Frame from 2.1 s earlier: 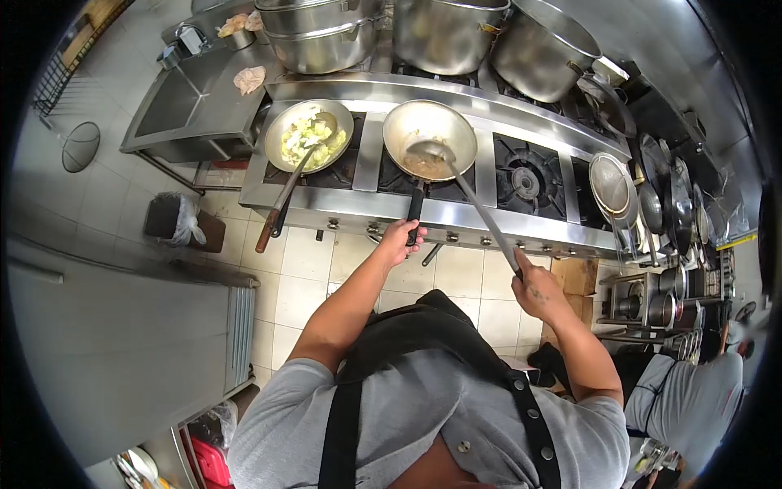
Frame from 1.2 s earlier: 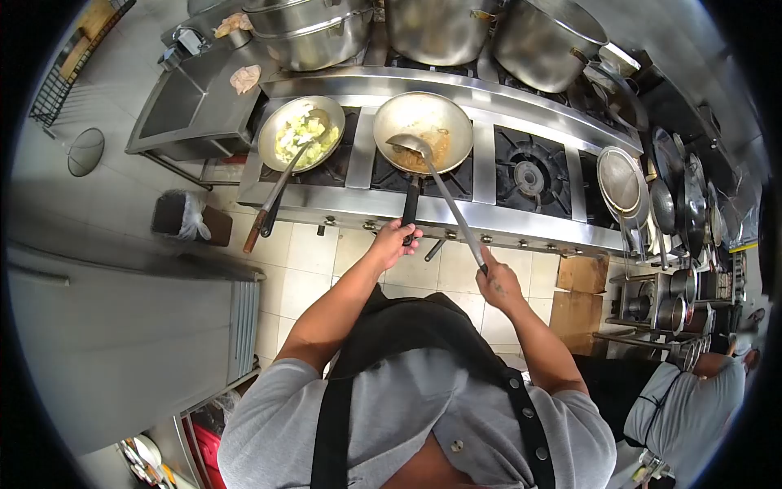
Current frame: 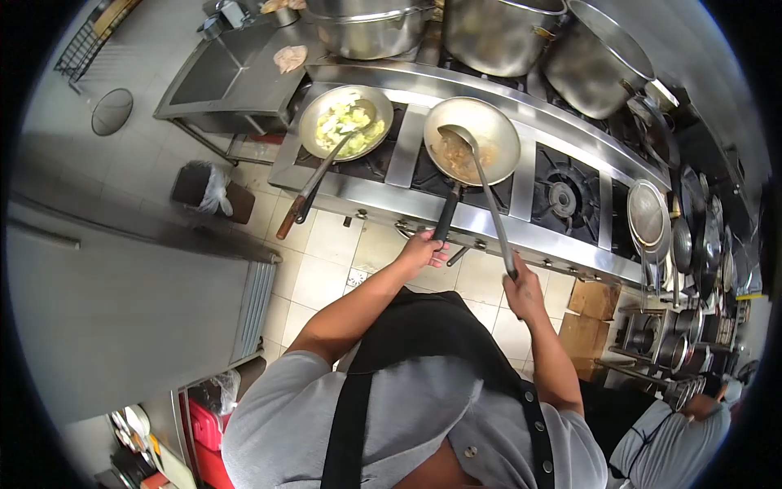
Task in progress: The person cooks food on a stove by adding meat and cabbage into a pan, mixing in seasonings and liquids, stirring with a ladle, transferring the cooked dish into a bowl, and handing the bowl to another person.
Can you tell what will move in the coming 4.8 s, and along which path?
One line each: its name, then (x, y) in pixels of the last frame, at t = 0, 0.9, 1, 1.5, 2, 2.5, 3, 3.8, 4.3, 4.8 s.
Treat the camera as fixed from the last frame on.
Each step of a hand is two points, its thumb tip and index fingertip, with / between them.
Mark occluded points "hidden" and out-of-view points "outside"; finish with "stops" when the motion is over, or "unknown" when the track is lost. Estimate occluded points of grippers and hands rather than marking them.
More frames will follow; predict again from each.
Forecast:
long metal ladle: (486, 196) (484, 194) (480, 206) (493, 194) (491, 209) (500, 192) (484, 202) (487, 200) (500, 186) (504, 182)
right hand: (510, 280)/(513, 254) (498, 281)/(501, 256) (500, 299)/(505, 274) (492, 255)/(499, 235) (500, 288)/(508, 264) (502, 265)/(507, 243) (504, 293)/(508, 267) (499, 287)/(506, 262) (491, 257)/(500, 236) (498, 268)/(506, 244)

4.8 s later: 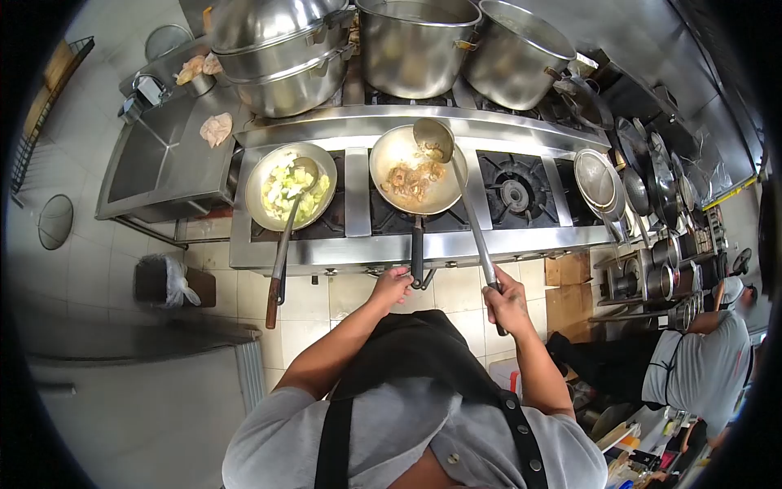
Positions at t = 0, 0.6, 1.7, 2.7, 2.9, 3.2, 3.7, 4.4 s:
long metal ladle: (469, 210) (501, 195) (535, 37) (499, 12) (512, 5) (536, 26) (449, 210) (435, 233)
left hand: (412, 277)/(409, 269) (450, 190)/(450, 169) (390, 258)/(385, 249) (355, 301)/(351, 294) (368, 284)/(364, 278) (415, 254)/(416, 256) (405, 268)/(409, 265) (401, 279)/(407, 272)
right hand: (488, 291)/(487, 266) (533, 273)/(525, 248) (568, 84)/(547, 71) (514, 14)/(519, 16) (533, 6)/(535, 9) (581, 37)/(561, 41) (477, 260)/(469, 249) (467, 306)/(468, 270)

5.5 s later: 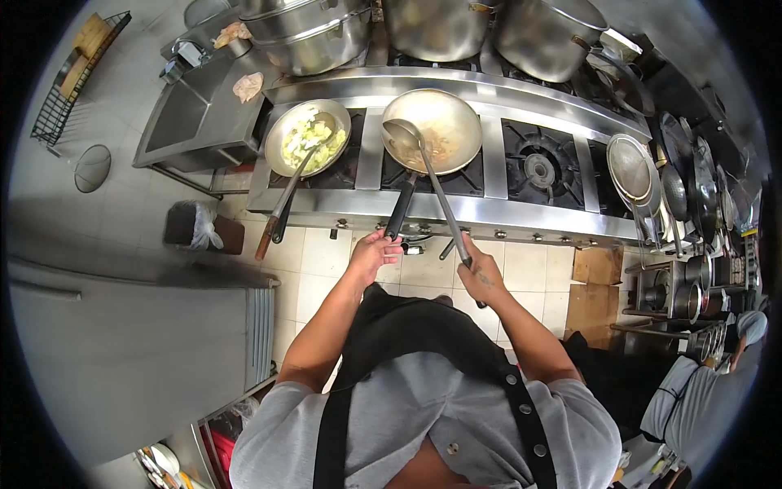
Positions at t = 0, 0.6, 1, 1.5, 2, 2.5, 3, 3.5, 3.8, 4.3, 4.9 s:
long metal ladle: (440, 193) (437, 192) (437, 200) (435, 188) (435, 191) (440, 184) (493, 43) outside outside outside (427, 142)
right hand: (465, 268)/(469, 235) (467, 274)/(469, 238) (451, 278)/(461, 247) (455, 259)/(462, 227) (439, 266)/(453, 237) (441, 272)/(455, 240) (514, 130)/(507, 101) outside outside outside (458, 181)/(460, 181)

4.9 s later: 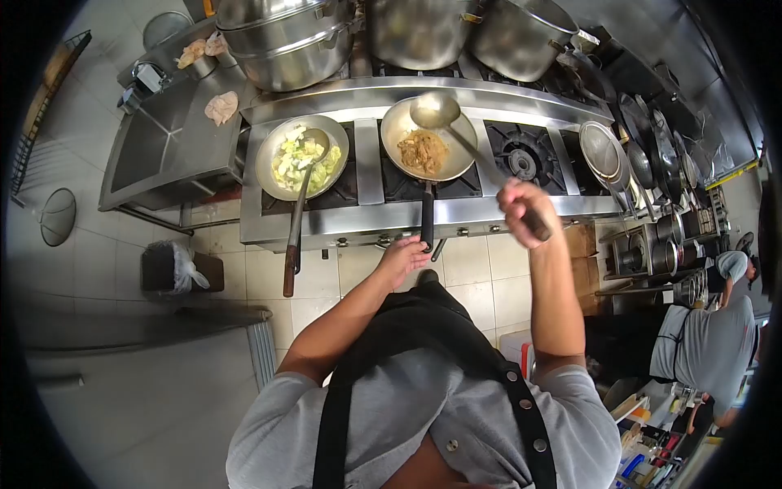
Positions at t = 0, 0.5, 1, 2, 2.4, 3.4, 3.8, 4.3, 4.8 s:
long metal ladle: (477, 155) (470, 188) (476, 184) (467, 201) (474, 194) (470, 189) (458, 209) (495, 372) (459, 421)
left hand: (423, 244)/(423, 238) (419, 244)/(422, 239) (417, 244)/(422, 239) (422, 243)/(424, 237) (424, 243)/(424, 238) (428, 239)/(431, 240) (430, 239)/(438, 250) (464, 384)/(471, 377) (438, 430)/(434, 423)
right hand: (510, 189)/(510, 189) (482, 236)/(477, 218) (494, 232)/(486, 215) (498, 281)/(499, 247) (482, 257)/(489, 230) (481, 251)/(486, 223) (449, 274)/(464, 246) (440, 418)/(461, 394) outside

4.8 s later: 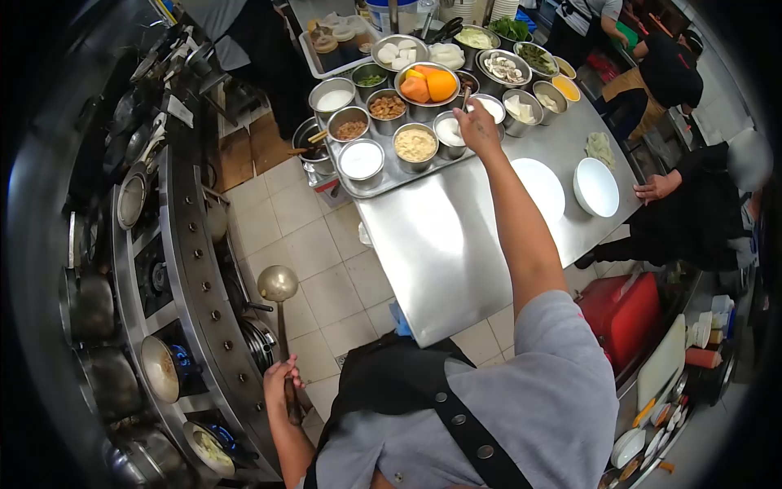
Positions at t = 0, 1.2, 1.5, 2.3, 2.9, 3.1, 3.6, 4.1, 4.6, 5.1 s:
long metal ladle: (282, 336) (294, 311) (298, 329) (303, 324) (304, 318) (304, 319) (304, 333) (267, 341) (169, 330) (154, 361)
small metal spoon: (466, 100) (480, 113) (387, 138) (436, 118) (437, 124) (432, 124) (347, 149) (472, 119) hidden hidden
left hand: (290, 361)/(294, 358) (308, 368)/(310, 358) (317, 379)/(318, 365) (317, 374)/(320, 365) (318, 373)/(321, 363) (320, 377)/(323, 366) (321, 382)/(324, 369) (284, 388)/(289, 376) (190, 340)/(192, 329) (192, 368)/(197, 378)
right hand: (458, 111)/(467, 105) (492, 102)/(488, 105) (401, 121)/(395, 127) (445, 106)/(439, 111) (447, 110)/(442, 116) (444, 108)/(440, 114) (355, 139)/(351, 144) (471, 112)/(469, 118) (228, 328)/(233, 324) (176, 354)/(174, 351)

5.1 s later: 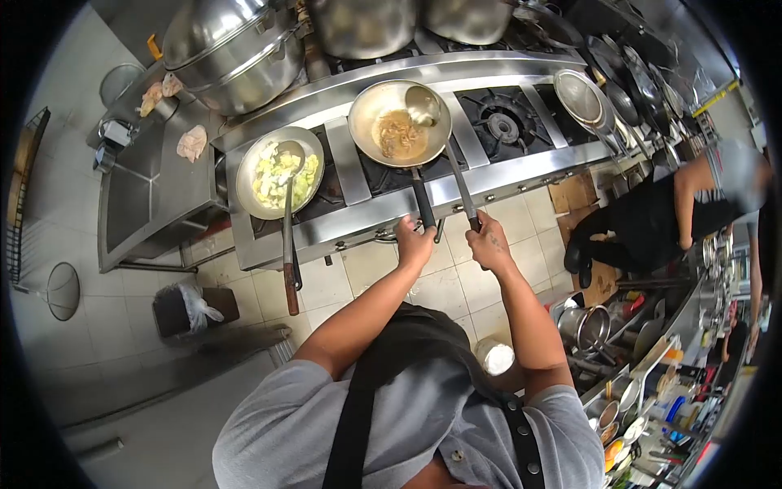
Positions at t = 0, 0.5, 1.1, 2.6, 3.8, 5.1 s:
long metal ladle: (455, 169) (447, 161) (448, 167) (436, 166) (466, 183) (437, 159)
black-handled frying pan with meat: (400, 125) (400, 123) (400, 125) (397, 124) (433, 131) (433, 131)
left hand: (435, 227)/(410, 215) (434, 213)/(440, 218) (424, 222)/(426, 224) (418, 239)/(417, 230) (414, 246)/(405, 236) (428, 218)/(425, 221)
right hand: (474, 233)/(472, 221) (489, 221)/(482, 209) (489, 202)/(477, 201) (452, 233)/(452, 224) (430, 232)/(430, 224) (689, 330)/(699, 335)

